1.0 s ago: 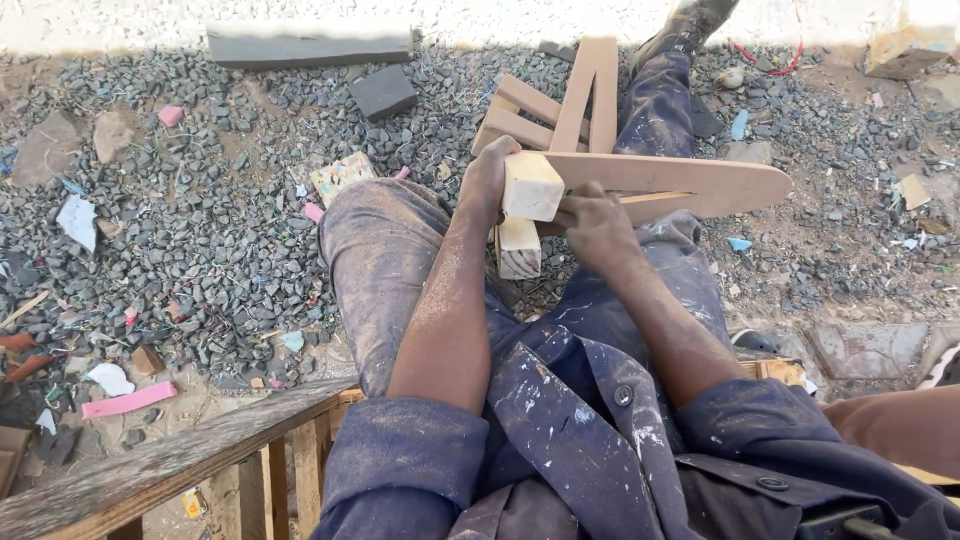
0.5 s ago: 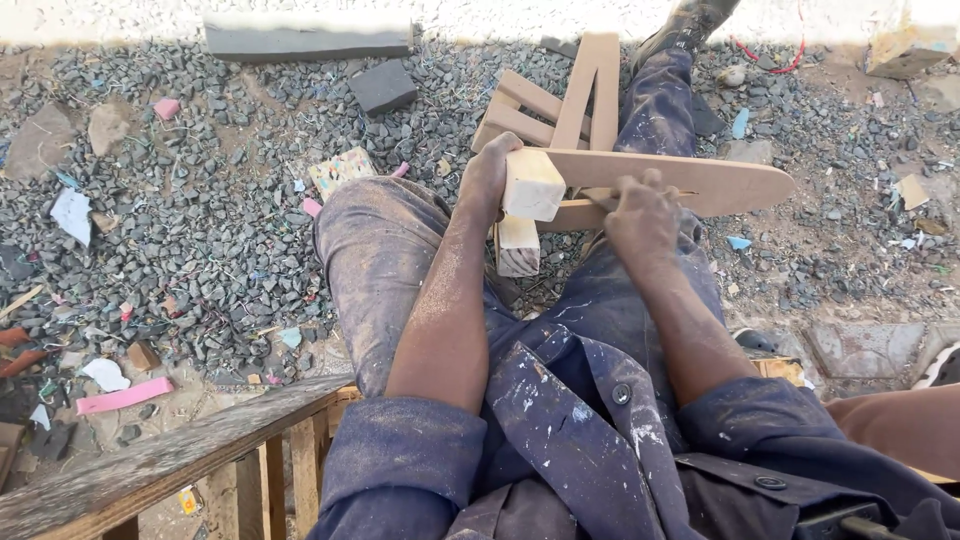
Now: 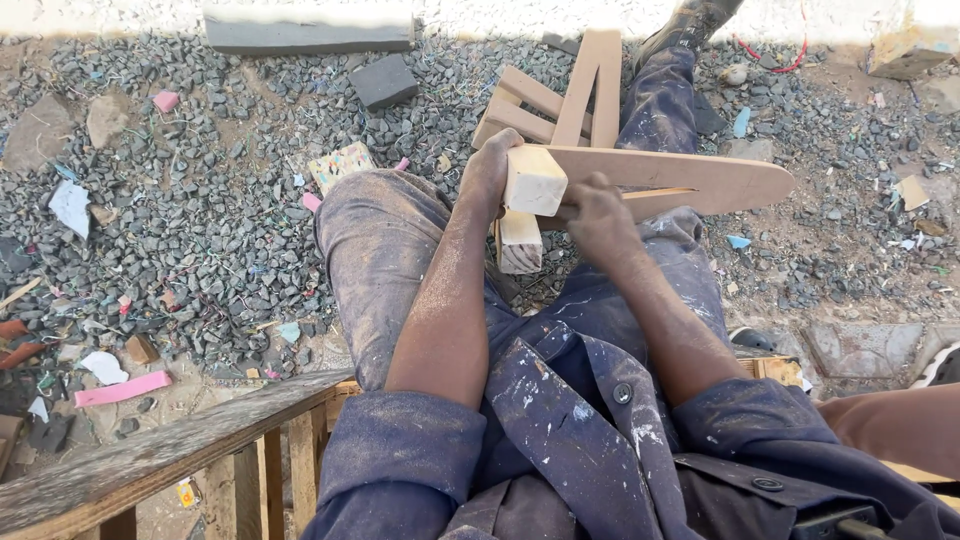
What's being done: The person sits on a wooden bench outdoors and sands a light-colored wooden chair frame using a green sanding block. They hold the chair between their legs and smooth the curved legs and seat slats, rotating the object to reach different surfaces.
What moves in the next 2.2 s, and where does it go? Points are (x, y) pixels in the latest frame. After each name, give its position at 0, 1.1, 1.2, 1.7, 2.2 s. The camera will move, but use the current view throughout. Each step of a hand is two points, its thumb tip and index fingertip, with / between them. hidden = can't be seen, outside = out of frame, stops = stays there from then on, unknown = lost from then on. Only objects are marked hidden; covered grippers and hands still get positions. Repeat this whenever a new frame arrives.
small piece of sandpaper: (557, 220) (599, 194) (570, 204) (609, 206) (553, 218)
left hand: (527, 138)/(520, 156) (517, 143)/(515, 160) (520, 141)/(518, 158) (509, 141)/(510, 163) (497, 143)/(504, 162)
right hand: (577, 221)/(559, 205) (629, 202)/(607, 196) (601, 217)/(576, 213) (636, 224)/(613, 200) (586, 247)/(558, 223)

